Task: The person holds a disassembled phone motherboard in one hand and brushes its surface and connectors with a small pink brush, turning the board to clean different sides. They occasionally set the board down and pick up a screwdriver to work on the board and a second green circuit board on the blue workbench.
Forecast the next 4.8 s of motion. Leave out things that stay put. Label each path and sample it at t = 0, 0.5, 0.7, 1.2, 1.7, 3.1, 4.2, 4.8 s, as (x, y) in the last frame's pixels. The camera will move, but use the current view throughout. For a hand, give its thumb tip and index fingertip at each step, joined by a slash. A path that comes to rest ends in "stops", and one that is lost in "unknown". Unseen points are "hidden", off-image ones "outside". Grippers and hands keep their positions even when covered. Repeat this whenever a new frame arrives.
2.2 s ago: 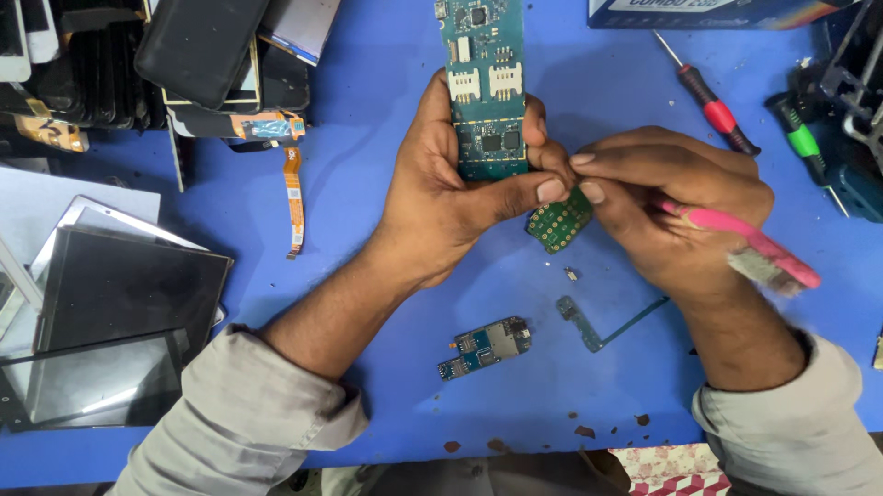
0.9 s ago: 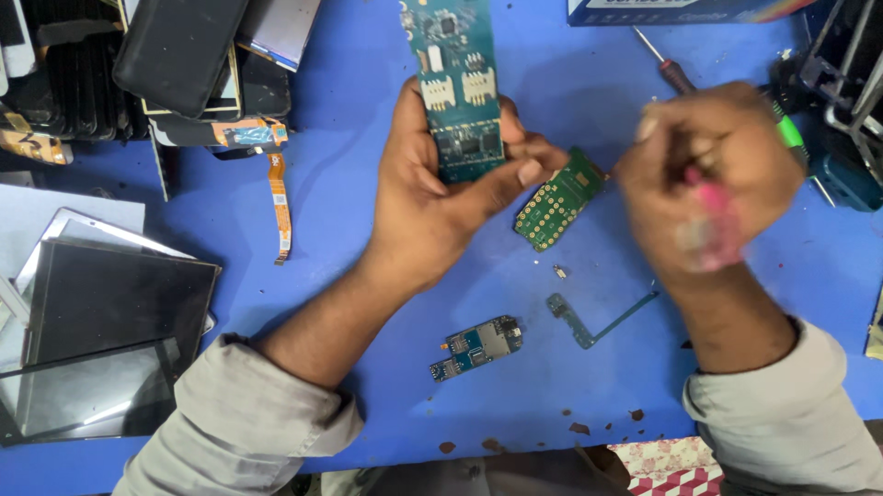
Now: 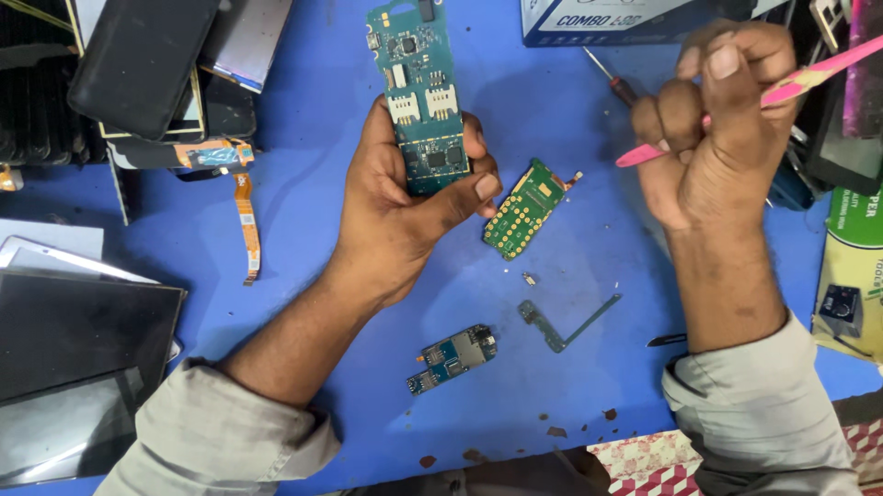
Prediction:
teal phone motherboard: (421, 99) (430, 101) (431, 101) (446, 113) (454, 113) (462, 110) (500, 123) (508, 127)
pink toothbrush: (773, 96) (782, 96) (784, 94) (798, 95) (706, 56) (730, 60) (568, 136) (564, 140)
left hand: (494, 181)/(450, 125) (496, 193)/(455, 118) (497, 195)/(456, 120) (494, 183)/(465, 130) (497, 177)/(469, 131) (461, 145)/(475, 123) (476, 155)/(506, 124) (480, 158)/(510, 134)
right hand: (728, 53)/(724, 69) (720, 76)/(708, 88) (724, 67)/(697, 88) (771, 30)/(750, 59) (725, 70)/outside (738, 70)/outside (538, 144)/(577, 134) (551, 149)/(584, 129)

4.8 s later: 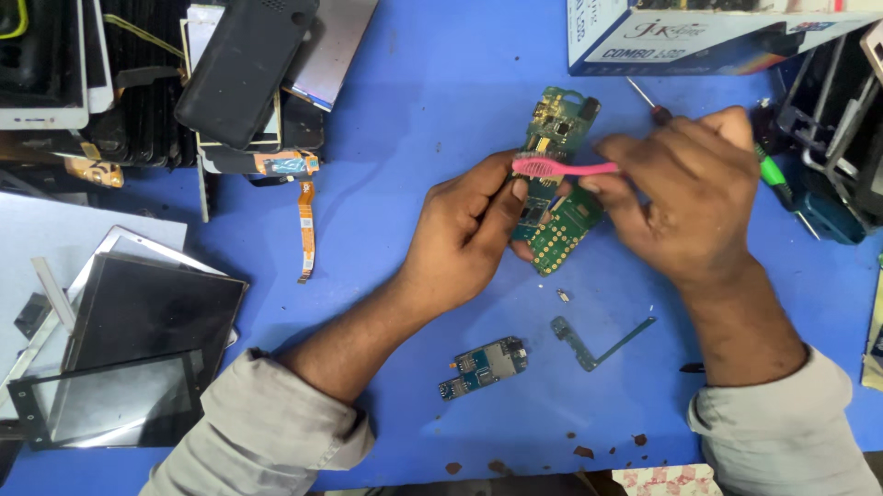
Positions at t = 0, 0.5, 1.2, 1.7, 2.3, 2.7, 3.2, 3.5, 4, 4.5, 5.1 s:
teal phone motherboard: (550, 154) (551, 156) (533, 149) (536, 156) (536, 166) (539, 175) (539, 171) (516, 148) (538, 164) (535, 165) (495, 114)
pink toothbrush: (604, 168) (612, 168) (645, 148) (662, 133) (685, 126) (652, 143) (647, 138) (622, 146) (639, 145) (609, 158) (559, 191)
left hand: (522, 182)/(551, 161) (531, 188)/(551, 170) (516, 180)/(534, 145) (527, 190)/(538, 135) (527, 194)/(540, 145) (531, 200)/(547, 149) (532, 196)/(540, 146) (514, 177)/(520, 128) (533, 196)/(540, 142) (528, 197)/(535, 142) (474, 143)/(509, 103)
right hand: (591, 176)/(624, 158) (582, 178)/(623, 160) (609, 149)/(649, 142) (634, 134)/(654, 128) (672, 118)/(673, 131) (640, 139)/(652, 138) (637, 137)/(651, 133) (616, 146)/(635, 147) (619, 143)/(634, 140) (589, 155)/(612, 151) (542, 203)/(573, 181)

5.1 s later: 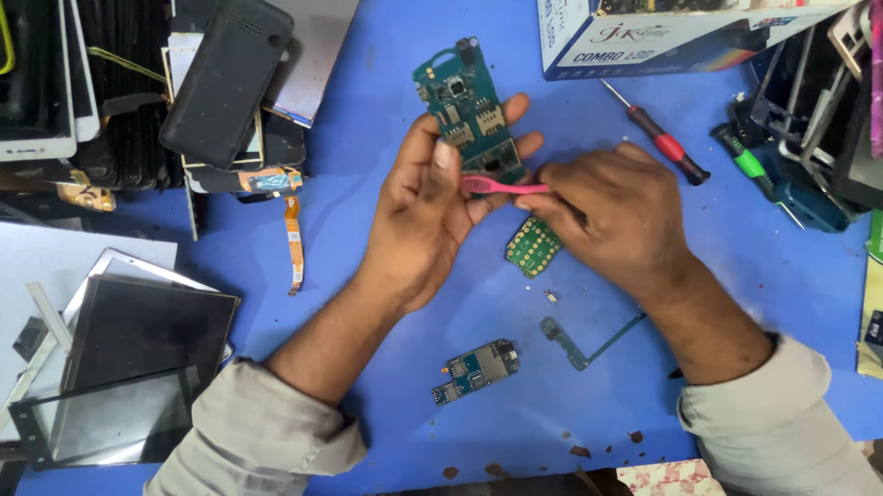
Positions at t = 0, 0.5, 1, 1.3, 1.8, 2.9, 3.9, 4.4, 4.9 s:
teal phone motherboard: (470, 117) (456, 116) (472, 127) (466, 131) (464, 136) (437, 126) (470, 153) (476, 163) (477, 163)
pink toothbrush: (541, 189) (575, 159) (555, 178) (581, 161) (575, 176) (583, 173) (587, 173) stops
left hand: (451, 147)/(484, 106) (448, 137)/(482, 94) (459, 144)/(499, 113) (456, 142)/(497, 122) (453, 144)/(493, 142) (420, 140)/(456, 148) (450, 160)/(486, 184) (462, 167)/(503, 186) (460, 165)/(505, 183)
right hand: (525, 202)/(554, 179) (537, 180)/(568, 161) (538, 185)/(570, 165) (554, 176)/(592, 158) (550, 184)/(585, 172) (550, 186)/(577, 167) (554, 179)/(585, 172) (562, 191)/(585, 180) (561, 187)/(582, 171)

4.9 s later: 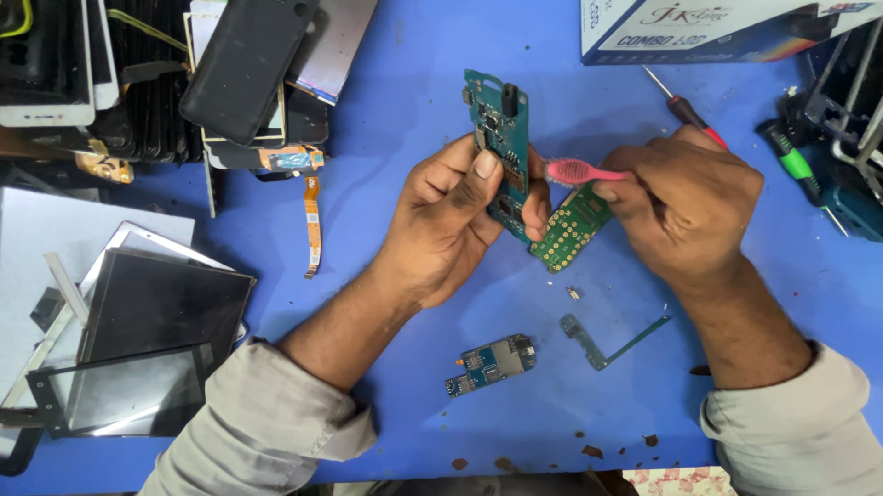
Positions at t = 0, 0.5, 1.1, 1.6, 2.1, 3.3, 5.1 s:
teal phone motherboard: (504, 154) (505, 151) (500, 152) (503, 115) (501, 112) (469, 110) hidden
pink toothbrush: (624, 176) (625, 174) (614, 176) (588, 168) (581, 163) (561, 210) hidden
left hand: (486, 157)/(531, 178) (482, 157)/(535, 178) (480, 157)/(525, 186) (466, 125)/(529, 93) (447, 126)/(525, 111) (386, 102)/(489, 80) unknown
right hand: (591, 185)/(614, 167) (588, 179)/(614, 161) (580, 179)/(607, 167) (580, 170)/(599, 165) (569, 174)/(596, 164) (563, 216)/(577, 206) unknown

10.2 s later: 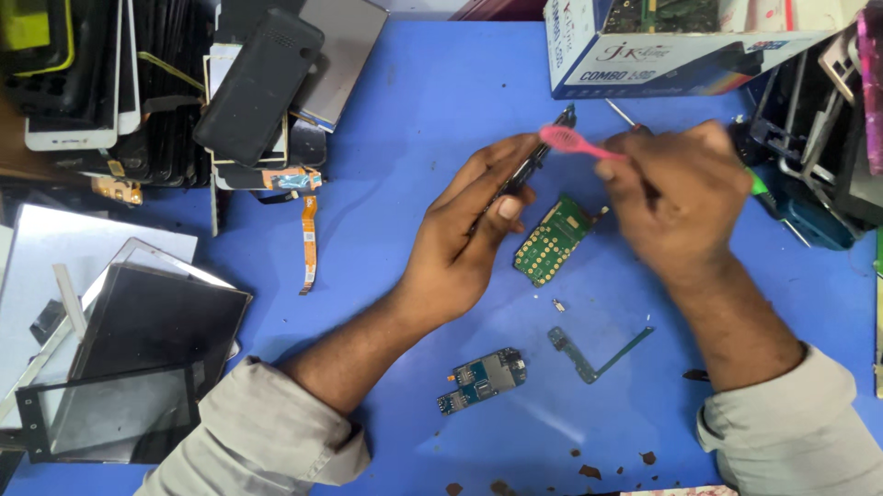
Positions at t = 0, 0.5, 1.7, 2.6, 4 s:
teal phone motherboard: (528, 165) (533, 142) (507, 132) (503, 134) (538, 148)
pink toothbrush: (615, 157) (565, 197) (590, 171) (550, 199) (597, 171)
left hand: (518, 201)/(535, 144) (470, 172)/(526, 142) (441, 147)/(517, 122) (431, 147)/(509, 126) (496, 186)/(523, 148)
right hand: (584, 162)/(604, 156) (559, 191)/(591, 181) (549, 199)/(575, 183) (547, 208)/(568, 195) (563, 185)/(603, 169)

